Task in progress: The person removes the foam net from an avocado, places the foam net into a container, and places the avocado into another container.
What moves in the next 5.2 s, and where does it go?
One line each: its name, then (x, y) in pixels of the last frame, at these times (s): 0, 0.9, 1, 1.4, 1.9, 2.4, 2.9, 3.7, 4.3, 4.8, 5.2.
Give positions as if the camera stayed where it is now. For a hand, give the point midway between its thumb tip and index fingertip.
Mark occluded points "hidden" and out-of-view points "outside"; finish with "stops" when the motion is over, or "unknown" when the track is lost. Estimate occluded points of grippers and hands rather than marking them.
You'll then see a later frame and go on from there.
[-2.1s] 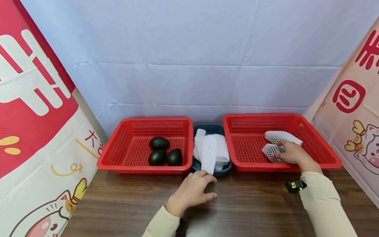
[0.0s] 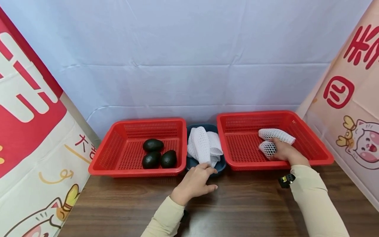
dark green avocado: (269, 149) (272, 138) (271, 139) (267, 138) (263, 141) (256, 145) (249, 149) (234, 159) (223, 174) (209, 187) (203, 192)
white foam net sleeve: (268, 149) (271, 138) (271, 139) (266, 138) (261, 141) (254, 145) (248, 149) (234, 159) (222, 173) (209, 187) (204, 192)
left hand: (221, 179) (219, 172) (219, 172) (214, 173) (211, 177) (209, 181) (204, 184) (197, 186) (189, 189) (181, 192) (177, 194)
right hand: (273, 150) (274, 139) (274, 139) (269, 138) (264, 140) (257, 144) (251, 150) (236, 159) (225, 173) (212, 187) (205, 191)

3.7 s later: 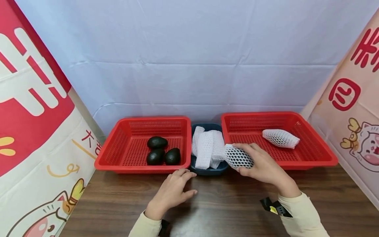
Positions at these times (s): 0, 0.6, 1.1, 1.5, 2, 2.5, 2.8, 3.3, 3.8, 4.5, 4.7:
dark green avocado: (239, 158) (227, 172) (213, 185) (207, 189) (205, 188) (206, 189) (206, 192) stops
white foam net sleeve: (238, 157) (226, 172) (213, 185) (208, 189) (205, 188) (207, 189) (209, 192) stops
left hand: (201, 183) (192, 186) (185, 189) (181, 191) (179, 191) (178, 191) (178, 189) (183, 190) (189, 189) (194, 189) (197, 190)
right hand: (240, 158) (228, 172) (216, 185) (209, 189) (208, 188) (210, 187) (213, 186) (219, 187) (227, 190) (226, 193) (225, 192)

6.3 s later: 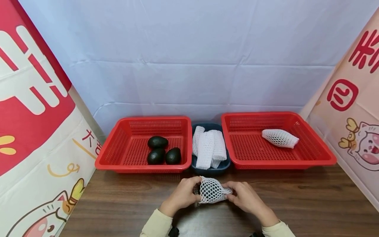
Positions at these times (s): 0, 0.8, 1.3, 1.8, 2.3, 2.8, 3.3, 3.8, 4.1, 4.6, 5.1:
dark green avocado: (208, 190) (207, 190) (204, 188) (203, 189) (200, 190) (199, 189) (199, 189) (199, 190) (199, 190) (192, 188) (185, 187)
left hand: (207, 190) (207, 190) (204, 187) (202, 188) (200, 189) (200, 188) (202, 188) (203, 189) (202, 190) (195, 188) (187, 187)

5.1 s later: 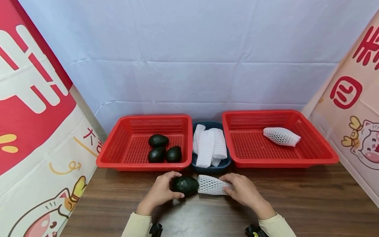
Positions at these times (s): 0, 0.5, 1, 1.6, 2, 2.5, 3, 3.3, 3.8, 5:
dark green avocado: (185, 186) (180, 186) (177, 187) (176, 187) (177, 187) (172, 180) (169, 171) (168, 166) (171, 156) (173, 143)
left hand: (187, 185) (183, 186) (180, 187) (180, 188) (180, 186) (176, 180) (173, 173) (172, 168) (175, 157) (175, 150)
right hand: (226, 184) (224, 185) (226, 184) (228, 185) (226, 181) (222, 175) (217, 172) (214, 170) (210, 164) (207, 157)

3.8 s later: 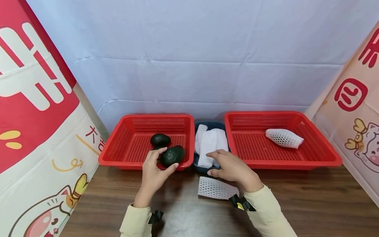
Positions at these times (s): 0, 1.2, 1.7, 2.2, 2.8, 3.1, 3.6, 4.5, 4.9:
dark green avocado: (172, 156) (175, 142) stops
left hand: (176, 157) (176, 150) (178, 156) (182, 167) (186, 176) (189, 180) (192, 186) stops
right hand: (212, 164) (209, 157) (211, 161) (216, 169) (218, 179) (218, 182) (219, 186) stops

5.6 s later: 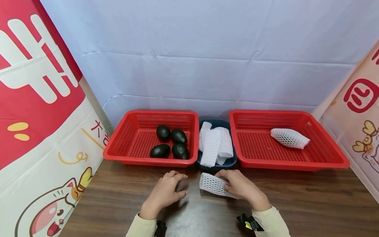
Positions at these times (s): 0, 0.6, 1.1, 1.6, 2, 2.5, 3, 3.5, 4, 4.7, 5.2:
white foam net sleeve: (217, 185) (222, 179) (223, 170) (229, 160) (226, 151) (228, 139) stops
left hand: (191, 185) (190, 179) (190, 173) (190, 166) (188, 160) (188, 155) (189, 151) (189, 151) (188, 157) (193, 158) (205, 160)
right hand: (225, 181) (229, 173) (230, 166) (233, 153) (235, 145) (238, 134) (239, 131) (238, 133) (232, 147) (236, 150) (246, 146)

